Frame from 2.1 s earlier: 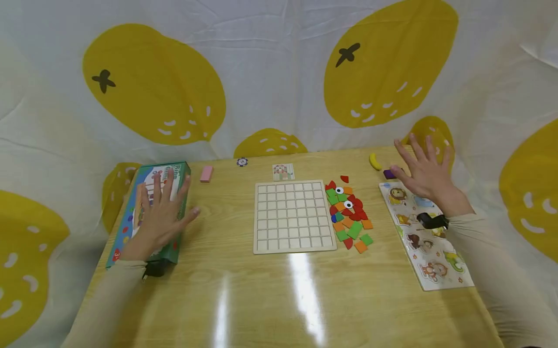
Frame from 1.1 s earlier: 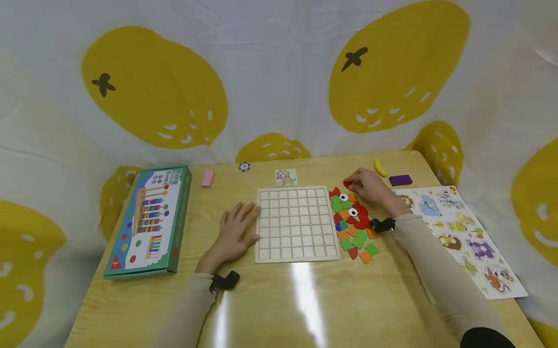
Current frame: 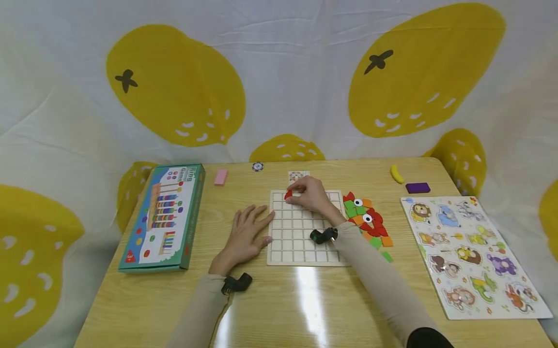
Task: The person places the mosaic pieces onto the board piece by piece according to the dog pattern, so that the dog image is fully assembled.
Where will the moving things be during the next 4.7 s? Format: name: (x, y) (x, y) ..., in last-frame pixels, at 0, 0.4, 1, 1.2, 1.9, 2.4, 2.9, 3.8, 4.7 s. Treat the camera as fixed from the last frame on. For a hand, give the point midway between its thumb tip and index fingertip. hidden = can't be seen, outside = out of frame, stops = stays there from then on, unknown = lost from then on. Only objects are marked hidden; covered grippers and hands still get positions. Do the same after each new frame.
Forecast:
orange square tile: hidden hidden hidden hidden (364, 182) (299, 194) stops
right hand: (286, 196) (286, 197) (330, 184) (366, 193) (363, 183) (298, 195) (297, 198) (354, 191) (346, 186)

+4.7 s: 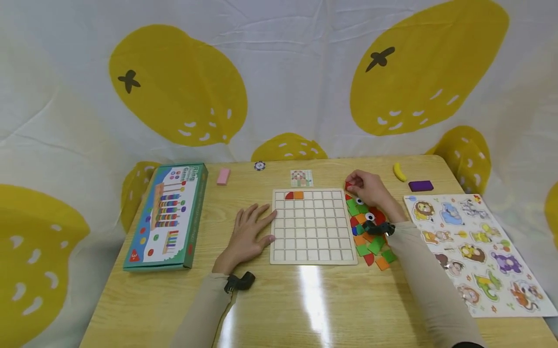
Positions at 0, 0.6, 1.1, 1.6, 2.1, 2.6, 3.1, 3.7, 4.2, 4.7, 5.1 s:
red quarter-circle tile: (349, 185) (307, 193) stops
red quarter-circle tile: (374, 211) (374, 211) (374, 211) (374, 211) (376, 211) (356, 189) (307, 188) (279, 204) stops
right hand: (347, 185) (306, 194) (307, 196) (365, 195) (377, 209) (356, 186) (305, 186) (276, 205) (280, 203) (364, 202) (367, 208)

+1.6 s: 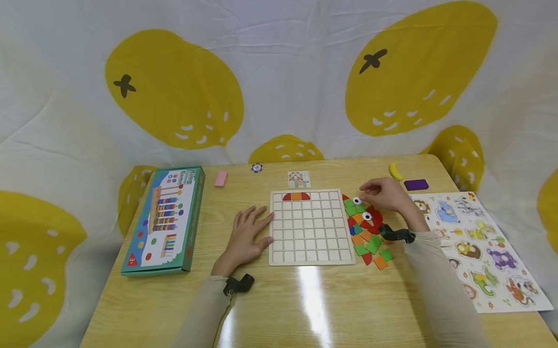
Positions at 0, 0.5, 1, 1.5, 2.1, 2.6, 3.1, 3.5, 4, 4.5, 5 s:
red quarter-circle tile: (372, 210) (372, 210) (352, 189) (304, 189) (276, 206) stops
green square tile: (360, 209) (360, 209) (360, 209) (360, 209) (360, 209) (360, 209) (360, 209) (360, 208) (323, 194) (276, 213) (275, 213)
right hand: (361, 195) (374, 209) (352, 186) (302, 187) (273, 207) (278, 205) (360, 202) (364, 208) (323, 196) (276, 217) (276, 217)

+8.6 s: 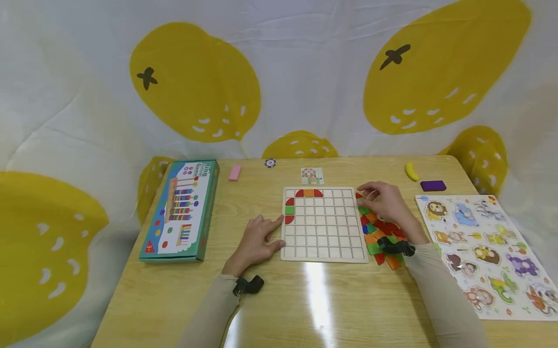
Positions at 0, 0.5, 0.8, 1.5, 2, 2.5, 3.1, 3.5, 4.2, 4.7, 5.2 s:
white round eye tile: (371, 201) (372, 202) (359, 191) (300, 200) stops
white round eye tile: (381, 217) (381, 217) (381, 217) (381, 217) (381, 217) (381, 217) (382, 215) (385, 209) (318, 201) stops
right hand: (357, 197) (372, 203) (359, 191) (299, 200) (299, 203) (299, 201) (381, 216) (381, 209) (317, 202) (319, 202) (361, 194)

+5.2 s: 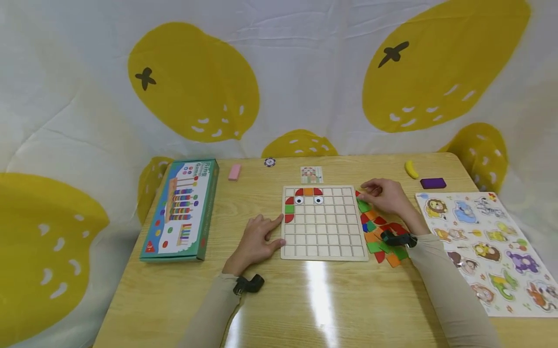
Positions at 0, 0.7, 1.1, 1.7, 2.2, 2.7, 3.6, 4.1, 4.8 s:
red triangle tile: (357, 193) (358, 189) (322, 189) (308, 201) stops
red quarter-circle tile: (380, 221) (380, 221) (380, 221) (380, 221) (380, 221) (379, 221) (378, 219) (373, 201) (322, 205)
right hand: (360, 192) (360, 187) (319, 191) (308, 203) (351, 192) (377, 212) (378, 220) (373, 202) (322, 203)

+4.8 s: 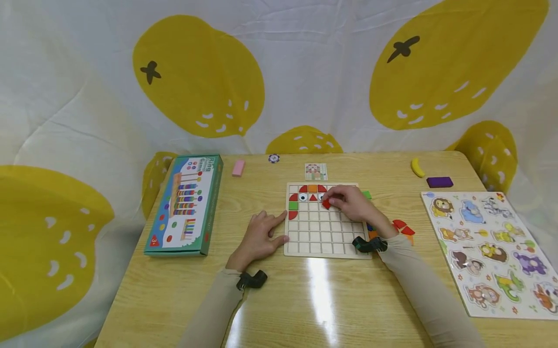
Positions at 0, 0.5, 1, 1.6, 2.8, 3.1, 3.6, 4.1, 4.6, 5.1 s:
red quarter-circle tile: hidden hidden hidden hidden (352, 202) (325, 213) stops
right hand: (326, 201) (322, 206) (322, 208) (345, 201) (353, 203) (327, 214) (324, 215) (326, 215) (379, 214) (381, 211)

